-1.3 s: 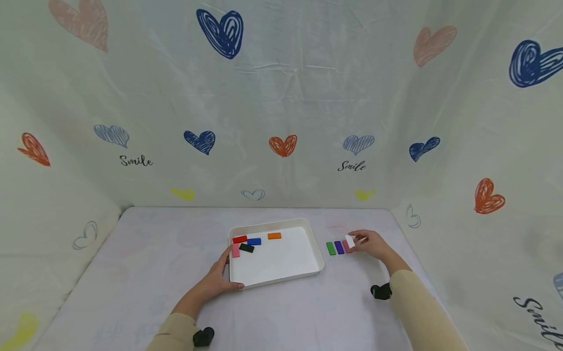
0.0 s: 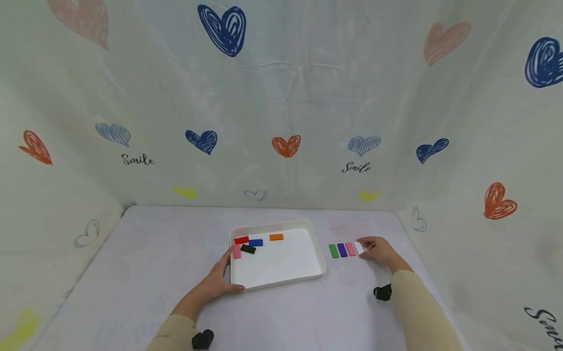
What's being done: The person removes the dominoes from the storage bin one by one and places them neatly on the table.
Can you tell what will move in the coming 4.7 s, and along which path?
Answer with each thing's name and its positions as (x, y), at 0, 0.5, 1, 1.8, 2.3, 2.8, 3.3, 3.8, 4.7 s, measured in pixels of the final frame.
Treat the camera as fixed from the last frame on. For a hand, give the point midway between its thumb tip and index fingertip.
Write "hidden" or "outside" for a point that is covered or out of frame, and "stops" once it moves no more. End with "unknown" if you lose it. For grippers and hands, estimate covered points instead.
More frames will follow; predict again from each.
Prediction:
right hand: (358, 251) (358, 251) (358, 248) (313, 231) (283, 238) (269, 243) (267, 244) stops

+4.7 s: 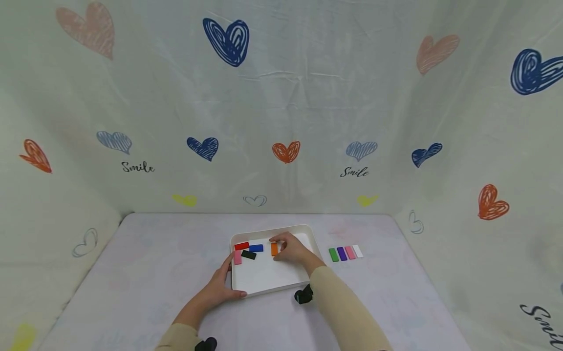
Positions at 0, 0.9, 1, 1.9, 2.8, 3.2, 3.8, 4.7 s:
orange domino: (274, 250) (281, 248) (283, 249) (311, 246) (341, 249) (353, 249) (365, 248) (367, 249)
right hand: (268, 252) (277, 251) (279, 250) (308, 249) (339, 250) (353, 250) (366, 250) (366, 250)

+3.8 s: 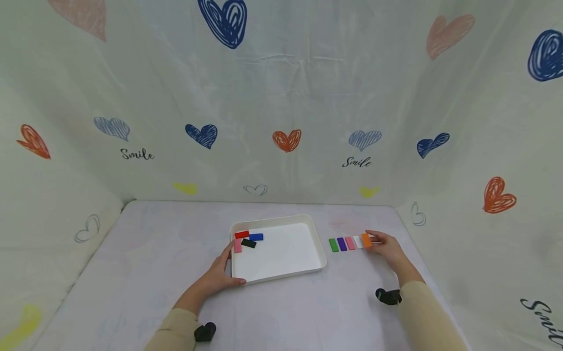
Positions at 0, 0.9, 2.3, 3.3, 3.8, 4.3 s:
right hand: (366, 242) (367, 242) (367, 244) (326, 234) (276, 245) (249, 247)

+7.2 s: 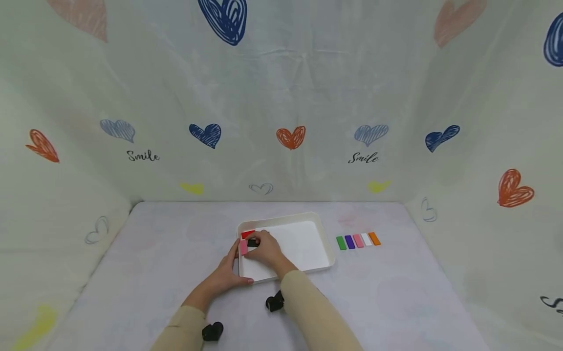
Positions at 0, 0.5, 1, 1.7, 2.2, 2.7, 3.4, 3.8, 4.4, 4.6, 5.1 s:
pink domino: (244, 247) (243, 250) (254, 250) (284, 252) (316, 254) (345, 257) stops
right hand: (241, 250) (240, 253) (250, 254) (283, 254) (315, 256) (345, 259) stops

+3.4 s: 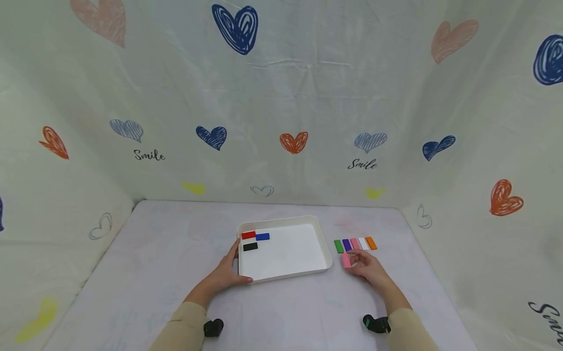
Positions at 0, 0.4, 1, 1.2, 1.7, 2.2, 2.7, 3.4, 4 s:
right hand: (347, 263) (345, 263) (344, 264) (345, 265) (344, 264) (345, 257) (306, 248) (260, 251) (245, 249)

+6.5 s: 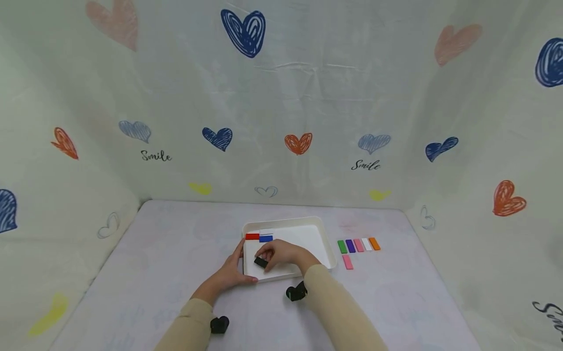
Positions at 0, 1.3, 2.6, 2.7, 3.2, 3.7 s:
black domino: (261, 262) (302, 249) (356, 256) (357, 257) (358, 260) (358, 262)
right hand: (257, 267) (298, 254) (354, 260) stops

